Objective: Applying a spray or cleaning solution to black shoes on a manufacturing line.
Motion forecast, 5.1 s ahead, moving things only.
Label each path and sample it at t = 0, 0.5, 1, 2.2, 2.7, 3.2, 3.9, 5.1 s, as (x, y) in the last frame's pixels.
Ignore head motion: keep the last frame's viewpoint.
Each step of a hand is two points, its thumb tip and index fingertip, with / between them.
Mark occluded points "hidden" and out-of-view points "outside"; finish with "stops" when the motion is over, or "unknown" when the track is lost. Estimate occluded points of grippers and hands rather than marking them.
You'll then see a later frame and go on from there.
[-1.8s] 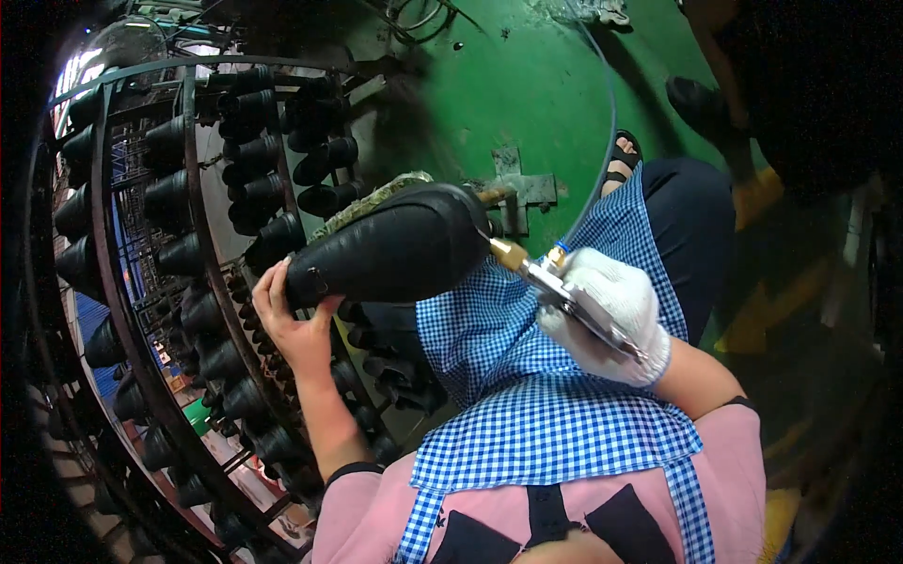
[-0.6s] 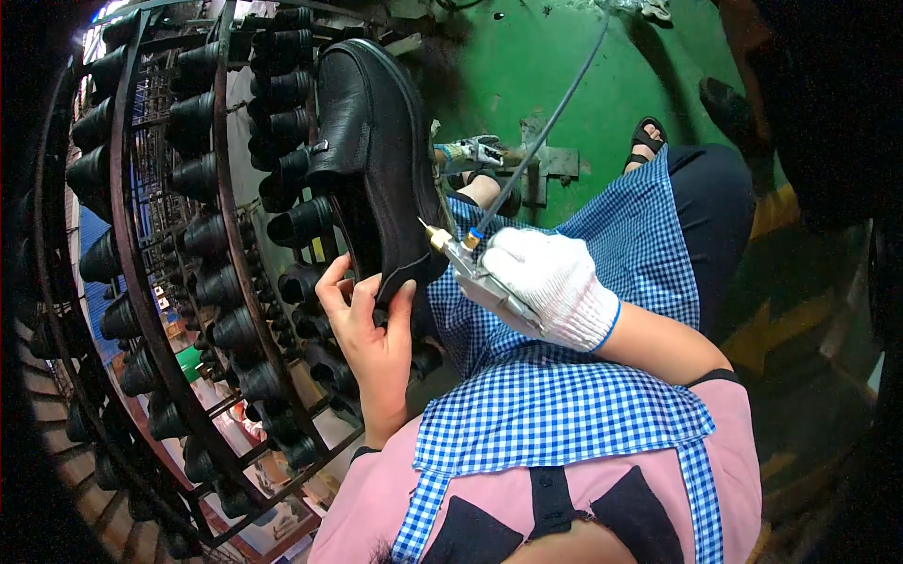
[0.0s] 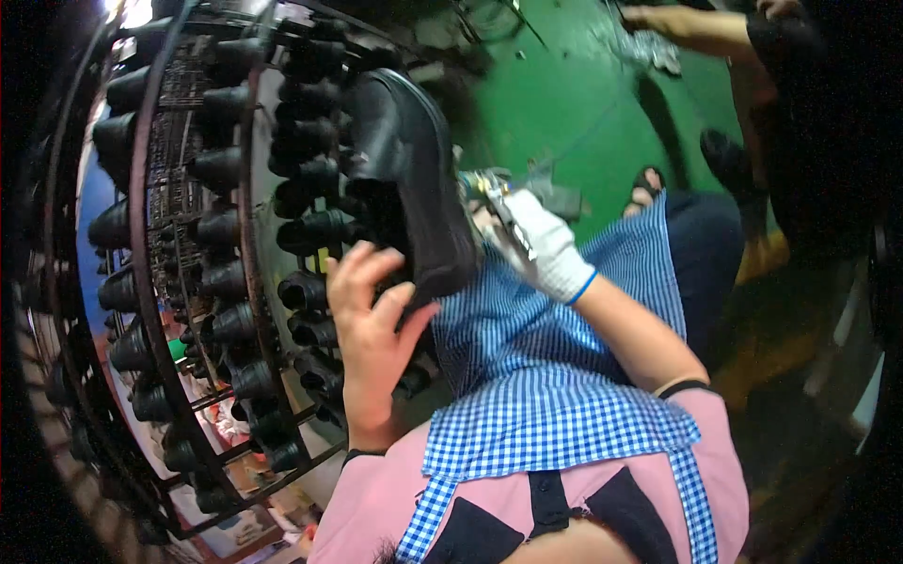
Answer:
metal spray gun with brass nozzle: (505, 226) (564, 195) (522, 202) (505, 232) (514, 208) (547, 229) (553, 281) (537, 155)
black leather shoe: (409, 183) (306, 115) (243, 17) hidden hidden hidden hidden hidden
black leather shoe: hidden hidden hidden (343, 43) (405, 190) (409, 200) (415, 202) (422, 189)
tape-wrapped swivel shoe stand: hidden (452, 210) (452, 210) (452, 210) (452, 210) (474, 200) (456, 182) hidden
left hand: (429, 304)/(408, 291) (319, 179)/(282, 149) (247, 9)/(235, 11) (333, 48)/(324, 42) (407, 317)/(391, 305) (421, 307)/(429, 284) (415, 302)/(454, 284) (447, 102)/(407, 80)
right hand: (492, 232)/(496, 209) (541, 225)/(541, 191) (512, 278)/(513, 204) (473, 285)/(487, 203) (478, 230)/(481, 172) (532, 244)/(529, 231) (522, 302)/(533, 286) (507, 170)/(517, 162)

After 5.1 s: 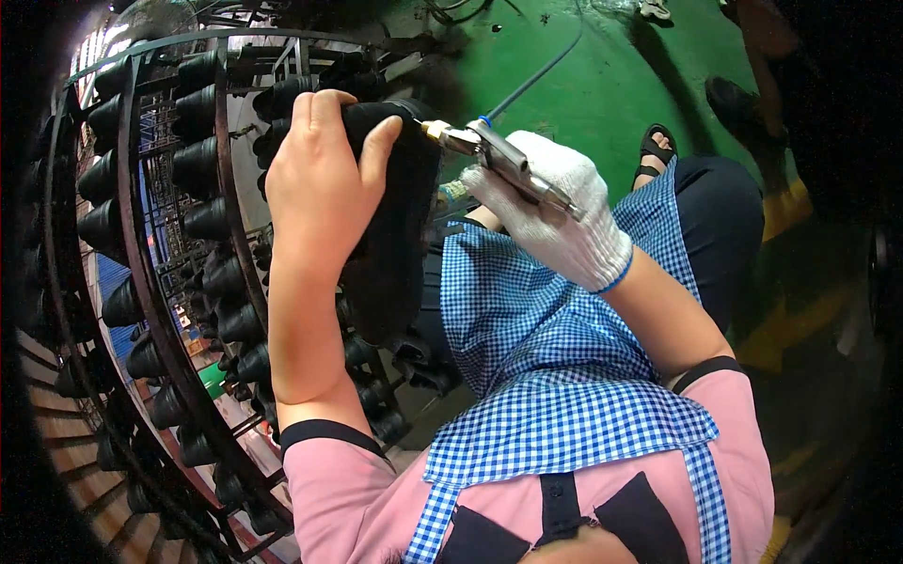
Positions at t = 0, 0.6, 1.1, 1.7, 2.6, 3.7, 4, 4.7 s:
metal spray gun with brass nozzle: (501, 158) (473, 233) (484, 257) (568, 303) (563, 172) (478, 245) (483, 270) (564, 233)
black leather shoe: (388, 219) (379, 225) (381, 230) (391, 228) (435, 151) (383, 223) (392, 214) (389, 210)
left hand: (391, 120)/(346, 106) (293, 267)/(280, 222) (390, 347)/(373, 313) (430, 330)/(457, 290) (443, 168)/(418, 96) (355, 94)/(301, 109) (357, 90)/(302, 105) (318, 121)/(293, 124)
right hand: (469, 184)/(482, 169) (454, 250)/(463, 236) (470, 277)/(484, 264) (550, 324)/(562, 310) (531, 199)/(540, 182) (460, 260)/(467, 242) (477, 287)/(487, 277) (537, 257)/(536, 227)

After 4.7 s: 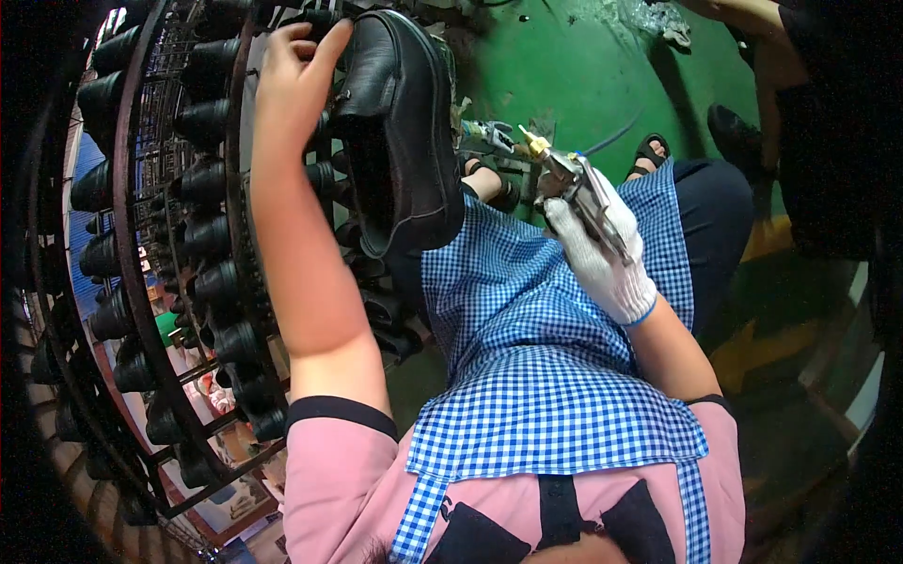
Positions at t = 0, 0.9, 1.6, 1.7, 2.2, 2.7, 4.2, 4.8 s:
metal spray gun with brass nozzle: (576, 190) (510, 173) (531, 178) (522, 176) (508, 147) (526, 207) (597, 243) (560, 89)
black leather shoe: (398, 134) outside outside outside hidden hidden hidden hidden
black leather shoe: hidden hidden (297, 29) (296, 32) (357, 122) (409, 149) (439, 135) (422, 102)
tape-wrapped swivel shoe stand: hidden (443, 144) (443, 144) (443, 144) (443, 144) (469, 144) (447, 111) hidden
left hand: (348, 32)/(314, 39) outside/(313, 2) (328, 11)/(309, 20) (321, 20)/(311, 26) (384, 275)/(363, 258) (423, 293)/(442, 281) (475, 211)/(503, 161) (458, 20)/outside
right hand: (544, 210)/(547, 181) (467, 204)/(495, 138) (489, 218)/(508, 152) (485, 206)/(498, 141) (483, 164)/(483, 117) (507, 215)/(506, 191) (564, 265)/(580, 248) (523, 95)/(538, 98)

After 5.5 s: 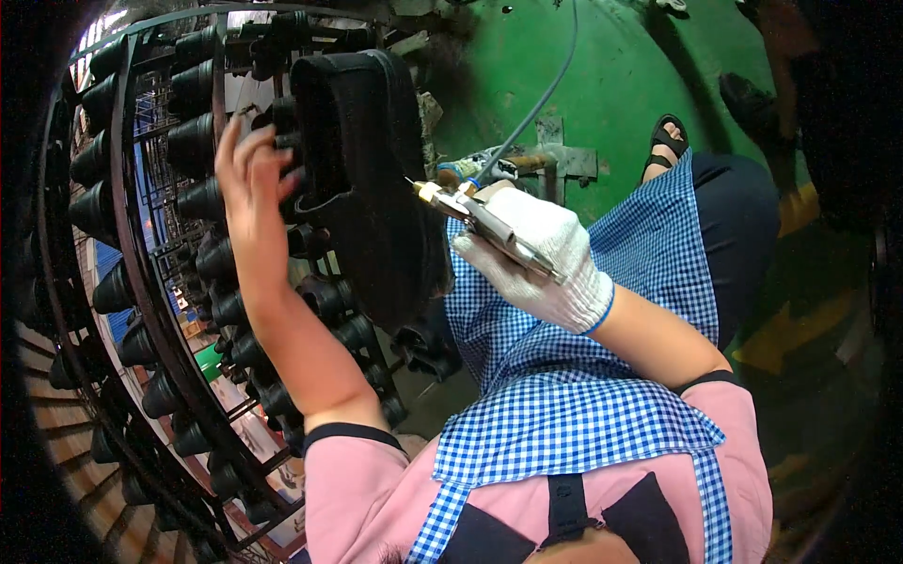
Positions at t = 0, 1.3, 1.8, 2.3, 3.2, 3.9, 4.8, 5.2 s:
metal spray gun with brass nozzle: (487, 226) (580, 301) (607, 262) (513, 172) (479, 254) (536, 310) (511, 191) (508, 192)
black leather shoe: (370, 183) (410, 228) (435, 183) (375, 179) (385, 214) (389, 205) (270, 322) (227, 90)
tape-wrapped swivel shoe stand: hidden (382, 133) (358, 154) hidden hidden (423, 128) (420, 198) (420, 198)
left hand: (266, 146)/(252, 123) (442, 319)/(473, 268) (485, 236)/(473, 155) (416, 84)/(355, 84) (357, 61)/(307, 87) (335, 61)/(294, 85) (307, 357)/(290, 304) (257, 83)/(265, 78)
right hand: (460, 238)/(476, 227) (549, 321)/(568, 302) (571, 285)/(586, 271) (481, 191)/(494, 172) (467, 264)/(475, 251) (509, 327)/(515, 306) (474, 225)/(481, 163) (483, 242)/(487, 162)

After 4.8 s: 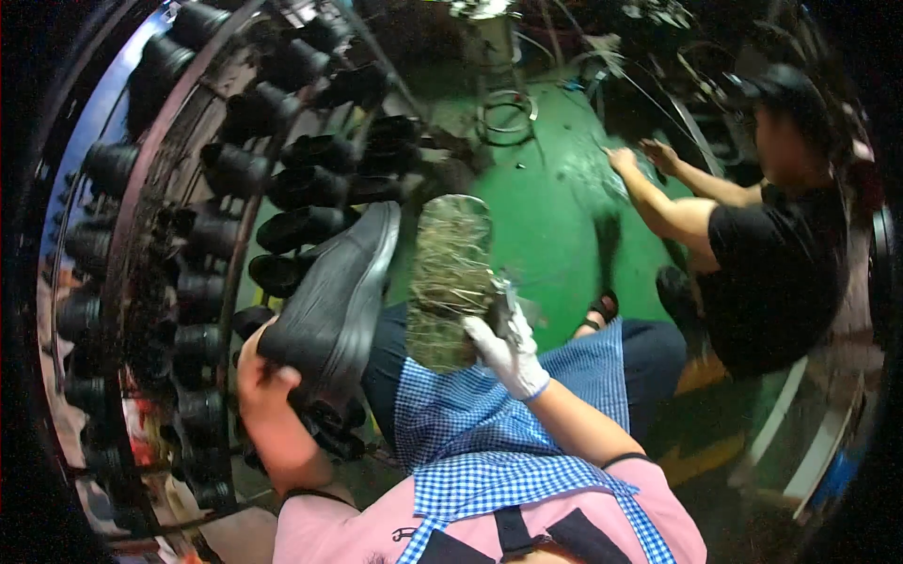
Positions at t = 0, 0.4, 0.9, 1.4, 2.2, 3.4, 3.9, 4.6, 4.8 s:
metal spray gun with brass nozzle: (502, 307) (506, 306) (505, 319) (494, 319) (497, 303) (525, 300) (550, 343) (535, 395) (542, 402)
black leather shoe: (336, 307) (366, 106) (333, 123) (330, 120) (330, 120) hidden hidden hidden hidden
black leather shoe: hidden hidden (309, 168) (314, 166) (362, 265) (429, 279) (423, 285) stops
tape-wrapped swivel shoe stand: (450, 282) (450, 282) (450, 282) (450, 282) (450, 282) (450, 282) (450, 282) (474, 289) (477, 287)
left hand: (289, 368)/(280, 314) (361, 116)/(363, 117) (339, 116)/(326, 113) (329, 152)/(312, 144) (339, 341)/(317, 313) (413, 407)/(413, 391) (413, 408)/(438, 394) (422, 395)/(451, 378) (439, 382)/(467, 369)
right hand: (467, 322)/(486, 280) (473, 336)/(498, 279) (464, 351)/(504, 291) (463, 342)/(491, 288) (467, 321)/(492, 268) (494, 303)/(494, 281) (526, 350)/(519, 344) (510, 407)/(524, 404) (515, 415)/(532, 411)

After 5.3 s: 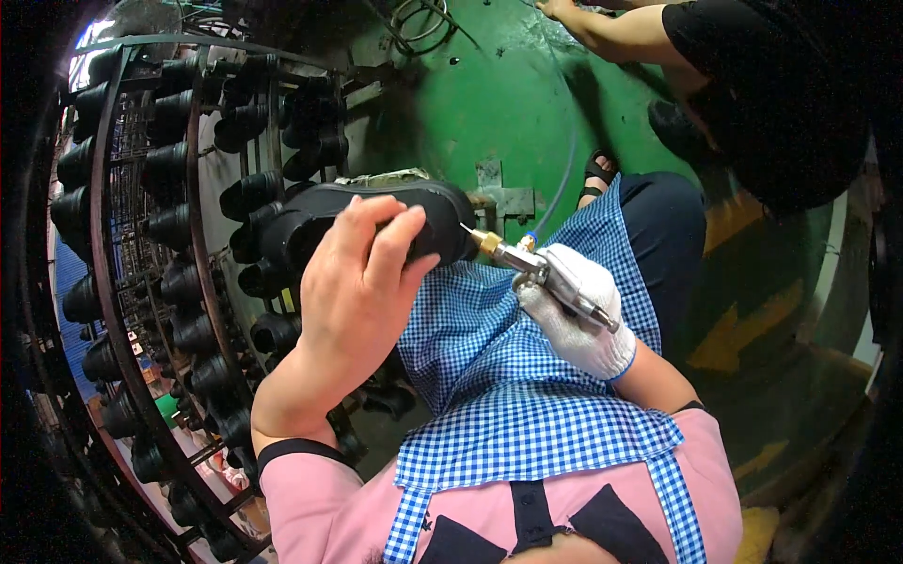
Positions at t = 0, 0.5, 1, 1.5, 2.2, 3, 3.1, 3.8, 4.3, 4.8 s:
metal spray gun with brass nozzle: (546, 276) (465, 165) (418, 233) (439, 285) (489, 299) (500, 206) (491, 196) (429, 258) (442, 303) (495, 277)
black leather shoe: (370, 226) (350, 208) (342, 225) (335, 224) (338, 235) (394, 184) (392, 182) (331, 244) (345, 234) (344, 234)
tape-wrapped swivel shoe stand: (384, 178) hidden hidden hidden (363, 189) (378, 231) (379, 233) (392, 270) (399, 235) (400, 241)
left hand: (420, 259)/(417, 210) (358, 108)/(332, 93) (316, 97)/(289, 94) (276, 286)/(257, 256) (364, 343)/(368, 314) (400, 175)/(382, 132) (395, 166)/(373, 130) (314, 120)/(276, 134) (312, 115)/(271, 132) (286, 138)/(259, 144)
right hand: (514, 292)/(521, 275) (440, 182)/(444, 166) (395, 247)/(403, 232) (416, 294)/(428, 284) (465, 323)/(480, 308) (469, 220)/(475, 191) (461, 213)/(467, 186) (413, 272)/(417, 254) (430, 316)/(438, 307) (471, 302)/(475, 280)

